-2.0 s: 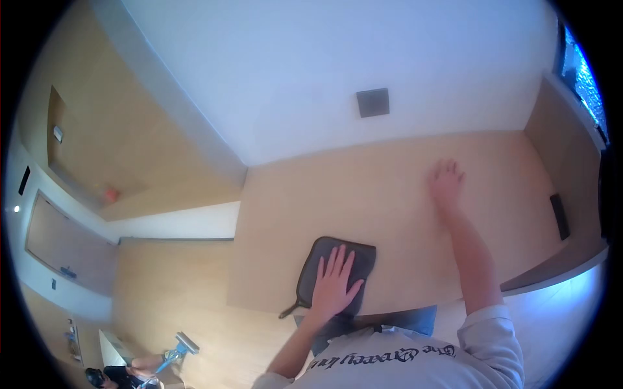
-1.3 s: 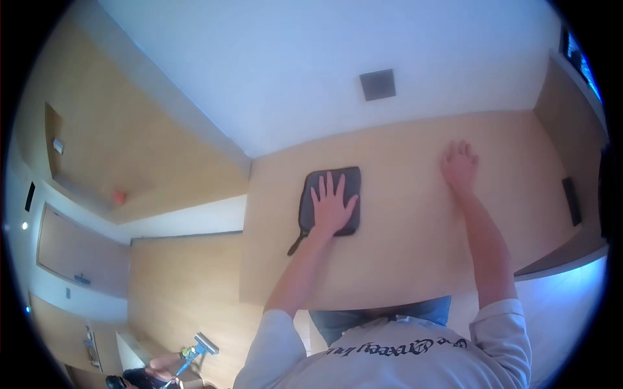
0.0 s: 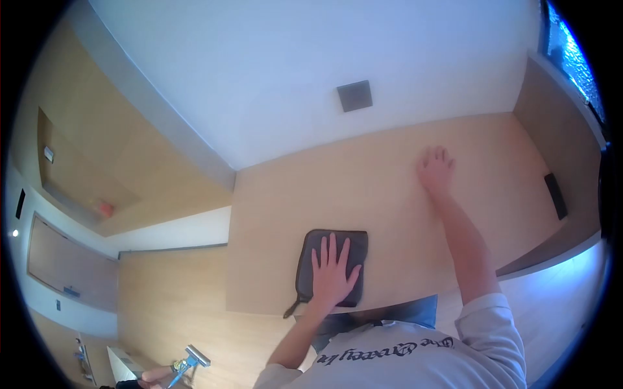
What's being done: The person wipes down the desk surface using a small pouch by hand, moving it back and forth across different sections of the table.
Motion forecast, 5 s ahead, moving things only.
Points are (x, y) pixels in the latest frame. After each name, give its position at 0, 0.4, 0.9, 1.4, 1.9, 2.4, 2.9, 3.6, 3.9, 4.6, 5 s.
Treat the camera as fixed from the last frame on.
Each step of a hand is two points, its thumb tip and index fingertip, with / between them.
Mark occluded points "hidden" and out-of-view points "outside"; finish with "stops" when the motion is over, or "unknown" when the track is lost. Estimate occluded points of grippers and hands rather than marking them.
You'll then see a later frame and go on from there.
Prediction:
dark gray cloth pouch with loop: (332, 267) (325, 204) (322, 171) (339, 266) (344, 248) (343, 231) (342, 216) (338, 266) (336, 209) (339, 185) (348, 278)
left hand: (357, 267)/(346, 239) (349, 200)/(337, 178) (340, 162)/(325, 149) (362, 266)/(353, 240) (368, 251)/(363, 224) unknown
right hand: (423, 161)/(432, 148) (429, 164)/(438, 150) (431, 164)/(440, 151) (420, 165)/(427, 152) (423, 165)/(432, 153) (438, 168)/(446, 154) (420, 167)/(428, 154) stops

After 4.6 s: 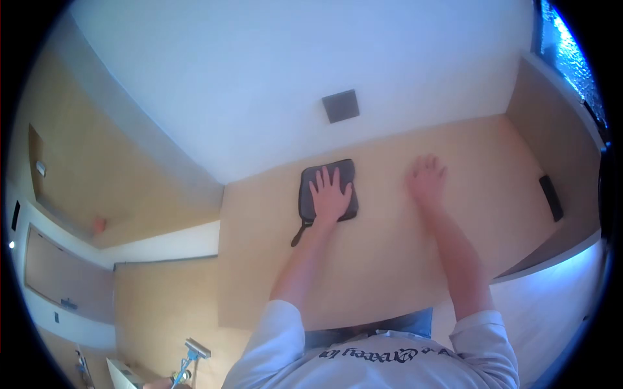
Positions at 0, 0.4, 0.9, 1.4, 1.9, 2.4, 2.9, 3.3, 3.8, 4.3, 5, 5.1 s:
dark gray cloth pouch with loop: (328, 192) (340, 284) (341, 267) (339, 178) (337, 230) (329, 282) (297, 189) (306, 211) (319, 283) (293, 199) (315, 263) (318, 287)
left hand: (348, 186)/(333, 170) (364, 287)/(357, 259) (366, 272)/(362, 242) (362, 172)/(346, 154) (361, 228)/(350, 203) (354, 282)/(343, 254) (315, 180)/(300, 167) (325, 204)/(311, 187) (344, 278)/(330, 254) (313, 192)/(297, 176) (338, 261)/(327, 236) (342, 286)/(332, 261)
right hand: (413, 172)/(422, 158) (410, 170)/(419, 156) (412, 171)/(421, 157) (428, 169)/(437, 154) (415, 169)/(423, 155) (418, 167)/(427, 153) (417, 171)/(426, 157) (416, 170)/(423, 157) (419, 164)/(428, 151) (420, 173)/(429, 160) (418, 170)/(427, 156) (417, 170)/(426, 156)

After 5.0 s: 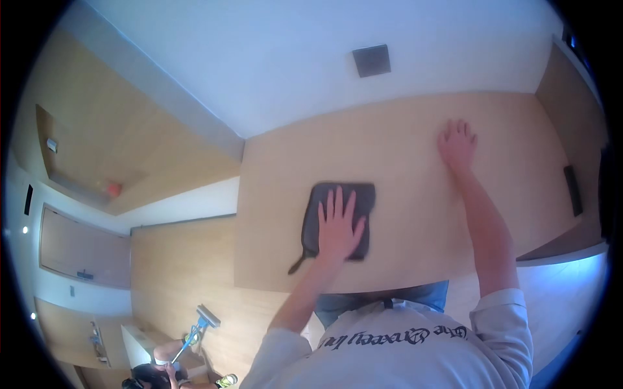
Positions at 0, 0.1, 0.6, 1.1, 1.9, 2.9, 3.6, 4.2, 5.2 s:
dark gray cloth pouch with loop: (338, 220) (340, 246) (339, 221) (333, 146) hidden (352, 134) (359, 239) (335, 194) (331, 192)
left hand: (361, 219)/(352, 192) (364, 246)/(356, 218) (364, 223)/(356, 193) (351, 137)/(337, 124) unknown
right hand: (444, 134)/(453, 122) (443, 134)/(452, 121) (446, 134)/(454, 122) (437, 138)/(446, 127) (421, 132)/(428, 121) (441, 135)/(449, 121) (440, 133)/(448, 121) (440, 136)/(448, 124) (435, 131)/(442, 120)

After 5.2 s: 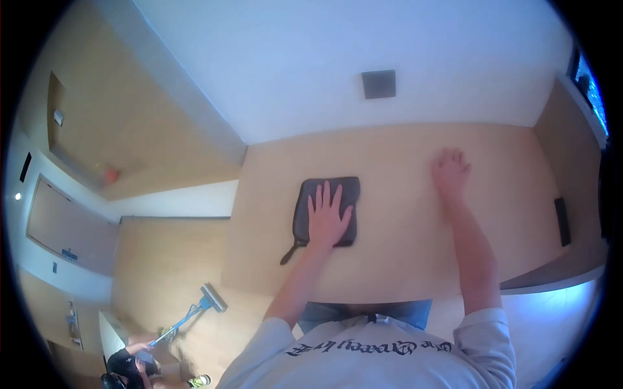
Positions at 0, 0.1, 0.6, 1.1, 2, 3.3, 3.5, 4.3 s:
dark gray cloth pouch with loop: (326, 211) (325, 231) (324, 199) (324, 170) (331, 218) (325, 262) (325, 262) (342, 164)
left hand: (349, 208)/(338, 185) (348, 228)/(337, 204) unknown

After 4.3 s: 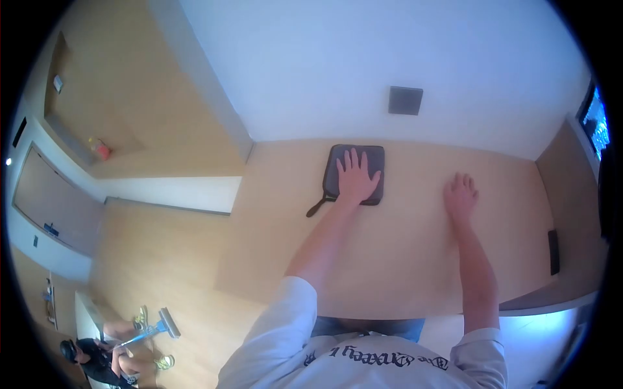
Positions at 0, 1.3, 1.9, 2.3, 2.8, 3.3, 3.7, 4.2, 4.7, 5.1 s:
dark gray cloth pouch with loop: (353, 175) (390, 268) (396, 202) (423, 180) (426, 228) (412, 296) (407, 287) (419, 180) (410, 238) (419, 247)
left hand: (378, 173)/(361, 152) (415, 275)/(413, 248) (419, 205)/(409, 181) (442, 179)/(431, 160) (449, 229)/(442, 206) (426, 284)/(413, 260) (363, 241)/(348, 223) (371, 228)/(357, 209) (365, 233)/(357, 216) (377, 244)/(377, 237)
right hand: (450, 185)/(459, 175) (461, 192)/(469, 183) (465, 193)/(474, 184) (479, 201)/(486, 192) (475, 204)/(483, 194) (464, 223)/(474, 205) (391, 290)/(406, 263) (409, 176)/(418, 163) (400, 240)/(406, 220) unknown

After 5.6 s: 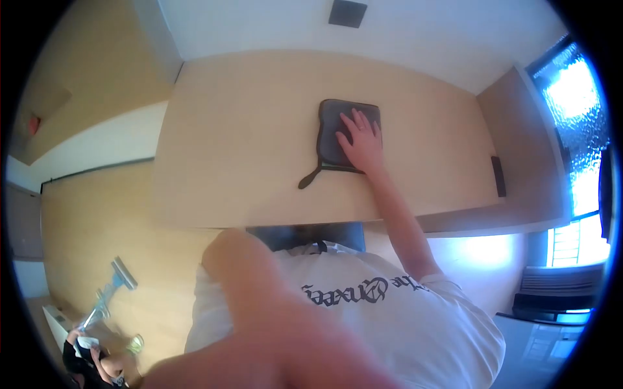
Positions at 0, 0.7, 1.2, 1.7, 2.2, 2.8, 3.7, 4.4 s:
dark gray cloth pouch with loop: (349, 135) (349, 117) (348, 105) (346, 69) (337, 164) (313, 107) (299, 79) (313, 161)
left hand: outside outside (281, 111)/(280, 108) (256, 119)/(247, 100) (276, 106)/(264, 88) (272, 108)/(260, 91) (262, 105)/(249, 90) (269, 99)/(254, 81)

